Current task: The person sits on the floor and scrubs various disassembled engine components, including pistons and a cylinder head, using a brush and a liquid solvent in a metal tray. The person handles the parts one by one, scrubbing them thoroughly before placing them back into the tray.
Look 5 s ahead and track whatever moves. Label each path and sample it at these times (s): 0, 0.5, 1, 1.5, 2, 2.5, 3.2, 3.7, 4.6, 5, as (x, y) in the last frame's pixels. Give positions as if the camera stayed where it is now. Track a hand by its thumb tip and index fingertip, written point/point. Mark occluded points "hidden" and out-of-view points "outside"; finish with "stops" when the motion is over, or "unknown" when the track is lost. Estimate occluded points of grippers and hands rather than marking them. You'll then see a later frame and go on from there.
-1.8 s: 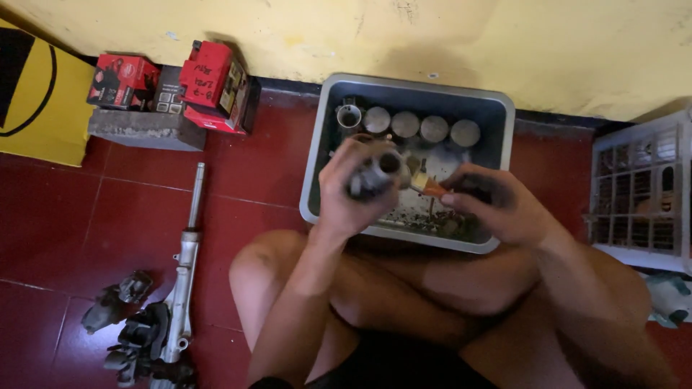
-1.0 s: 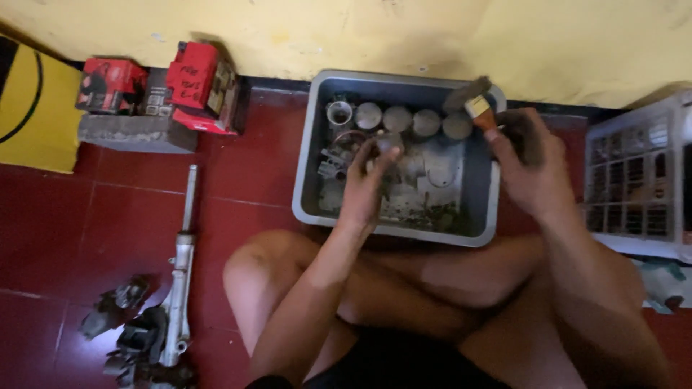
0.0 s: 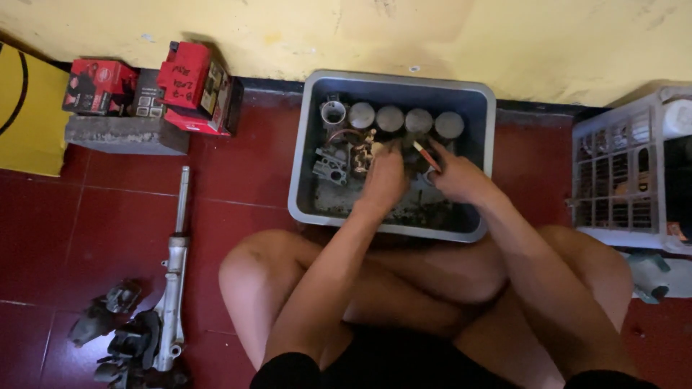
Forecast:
orange-handled paintbrush: (426, 156) (418, 157) (653, 246) (482, 332) (438, 306) (488, 107) (373, 149) (384, 162) (378, 171) (375, 175)
grey metal carburetor body: (411, 166) (407, 168) hidden hidden hidden (412, 149) stops
small dark grimy engine part: (170, 376) (170, 376) (170, 376) (330, 220) (202, 377) (356, 189) (358, 120) (370, 121) (379, 124) (365, 140)
left hand: (405, 168)/(398, 147) (398, 175)/(395, 162) (312, 183)/(290, 163) (362, 208)/(330, 183) (206, 342)/(217, 326) (384, 171)/(364, 148) (355, 119)/(362, 129) (383, 127)/(368, 120) (405, 133)/(390, 117) (360, 126)/(372, 137)
right hand: (422, 180)/(424, 146) (425, 181)/(423, 143) (582, 238)/(587, 234) (460, 352)/(445, 327) (412, 329)/(396, 312) (481, 121)/(475, 119) (435, 135)/(423, 130) (416, 161)/(414, 148) (434, 130)/(455, 122) (402, 162)/(405, 148)

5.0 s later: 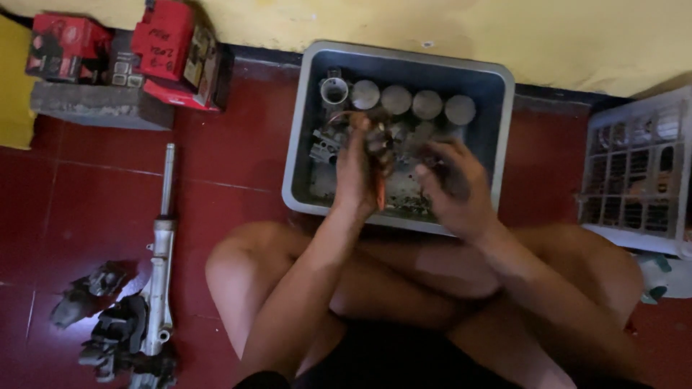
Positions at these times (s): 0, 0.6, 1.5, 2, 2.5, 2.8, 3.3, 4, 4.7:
orange-handled paintbrush: (381, 173) (384, 163) (384, 164) (389, 167) (390, 170) (393, 172) (388, 183) (420, 199) (425, 171)
small dark grimy engine part: (376, 140) (376, 134) (368, 134) (369, 135) (371, 135) (374, 136) (370, 144) (403, 162) (405, 142)
left hand: (368, 118)/(380, 129) (353, 113)/(380, 120) (374, 115)/(385, 121) (383, 117)/(388, 131) (376, 120)/(376, 129) (380, 121)/(374, 126) (382, 129)/(370, 122) (419, 170)/(404, 148) (432, 142)/(426, 152)
right hand: (414, 164)/(419, 149) (413, 179)/(408, 161) (408, 171)/(406, 165) (411, 170)/(409, 168) (415, 163)/(413, 171) (410, 177)/(405, 165) (421, 180)/(424, 175) (430, 168)/(424, 172) (445, 140)/(442, 139)

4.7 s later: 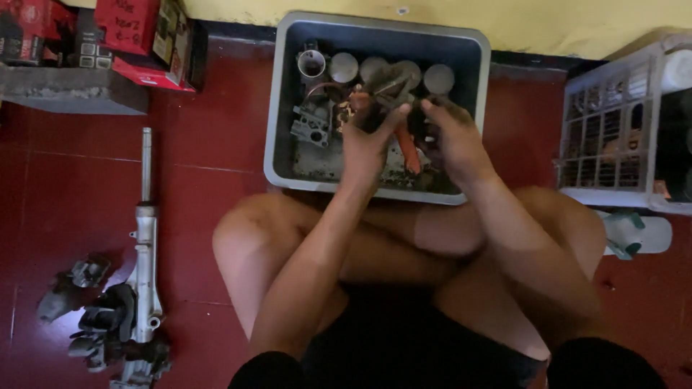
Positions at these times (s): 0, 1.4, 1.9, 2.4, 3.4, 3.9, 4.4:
left hand: (408, 100)/(404, 113) (405, 97)/(397, 102) (403, 97)/(394, 99) (403, 101)/(391, 102) (402, 96)/(390, 98) (399, 95)/(388, 95) (409, 101)/(394, 98)
right hand: (423, 104)/(421, 106) (408, 104)/(409, 105) (417, 97)/(406, 112) (410, 105)/(410, 106) (405, 111)/(410, 102) (405, 111)/(412, 102) (417, 90)/(413, 105)

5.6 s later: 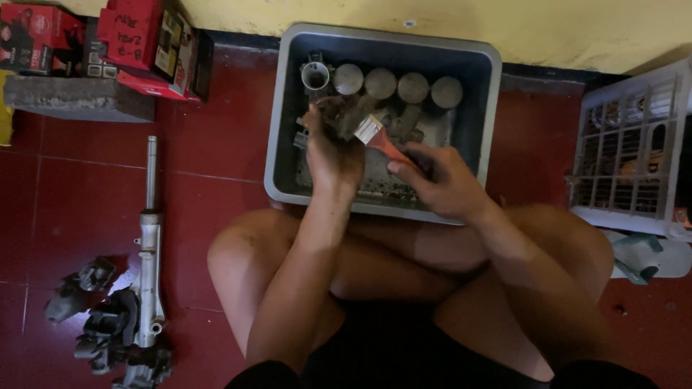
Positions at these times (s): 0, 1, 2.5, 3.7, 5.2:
orange-handled paintbrush: (379, 140) (381, 141) (394, 126) (410, 116) (419, 146)
small dark grimy engine part: (342, 125) (343, 125) (356, 122) (375, 119) (386, 127)
left hand: (313, 100)/(334, 100) (322, 95)/(337, 99) (331, 94)/(346, 96) (374, 109)/(384, 123) (388, 144)/(389, 106)
right hand: (390, 162)/(395, 173) (396, 158)/(392, 149) (399, 142)/(400, 161) (414, 130)/(412, 149) (436, 155)/(424, 144)

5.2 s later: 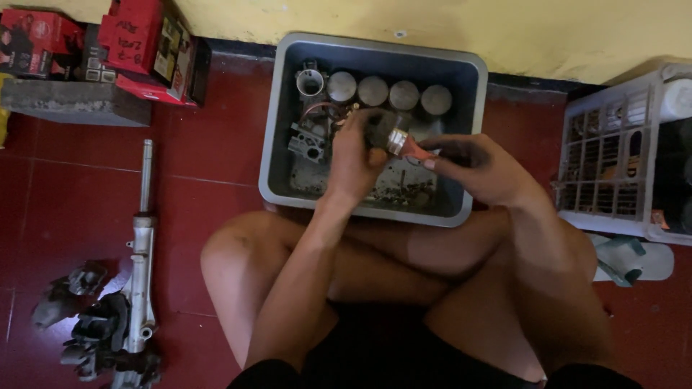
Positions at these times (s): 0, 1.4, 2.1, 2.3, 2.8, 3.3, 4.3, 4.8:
orange-handled paintbrush: (409, 147) (404, 121) (379, 137) (387, 125) (396, 124) (392, 131) (389, 121) (397, 119)
small dark grimy engine part: (377, 130) (372, 128) (347, 119) (347, 122) (350, 120) (366, 124) (358, 122) (375, 127)
left hand: (379, 146)/(380, 109) (388, 127)/(369, 113) (345, 92)/(356, 94) (334, 90)/(353, 95) (337, 105)/(337, 104) (366, 129)/(364, 117) (365, 122)/(361, 119) (382, 138)/(384, 127)
right hand: (424, 155)/(413, 145) (417, 141)/(414, 130) (390, 151)/(388, 144) (398, 143)/(395, 134) (406, 140)/(408, 130) (403, 148)/(400, 139) (398, 139)/(398, 128) (406, 143)/(409, 131)

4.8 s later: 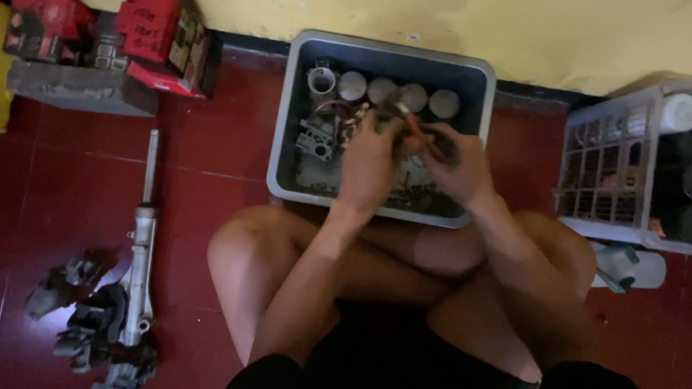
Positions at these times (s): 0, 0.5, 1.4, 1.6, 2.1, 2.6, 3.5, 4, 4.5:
orange-handled paintbrush: (411, 121) (383, 142) (353, 149) (349, 160) (352, 181) (376, 170) (389, 182) (396, 188) (396, 188)
small dark grimy engine part: (389, 128) (351, 120) (338, 124) (337, 139) (341, 190) (372, 149) (397, 122) (394, 134) (367, 132)
left hand: (395, 139)/(398, 128) (326, 93)/(350, 94) (291, 103)/(345, 109) (318, 118)/(340, 127) (326, 158)/(332, 188) (374, 143)/(365, 148) (412, 117)/(402, 113) (408, 113)/(379, 117) (364, 98)/(354, 116)
right hand: (419, 145)/(421, 133) (389, 159)/(391, 143) (388, 159)/(385, 147) (407, 166)/(403, 164) (435, 178)/(432, 161) (432, 126)/(431, 107) (428, 114)/(438, 114) (421, 123)/(416, 103) (427, 156)/(433, 155)

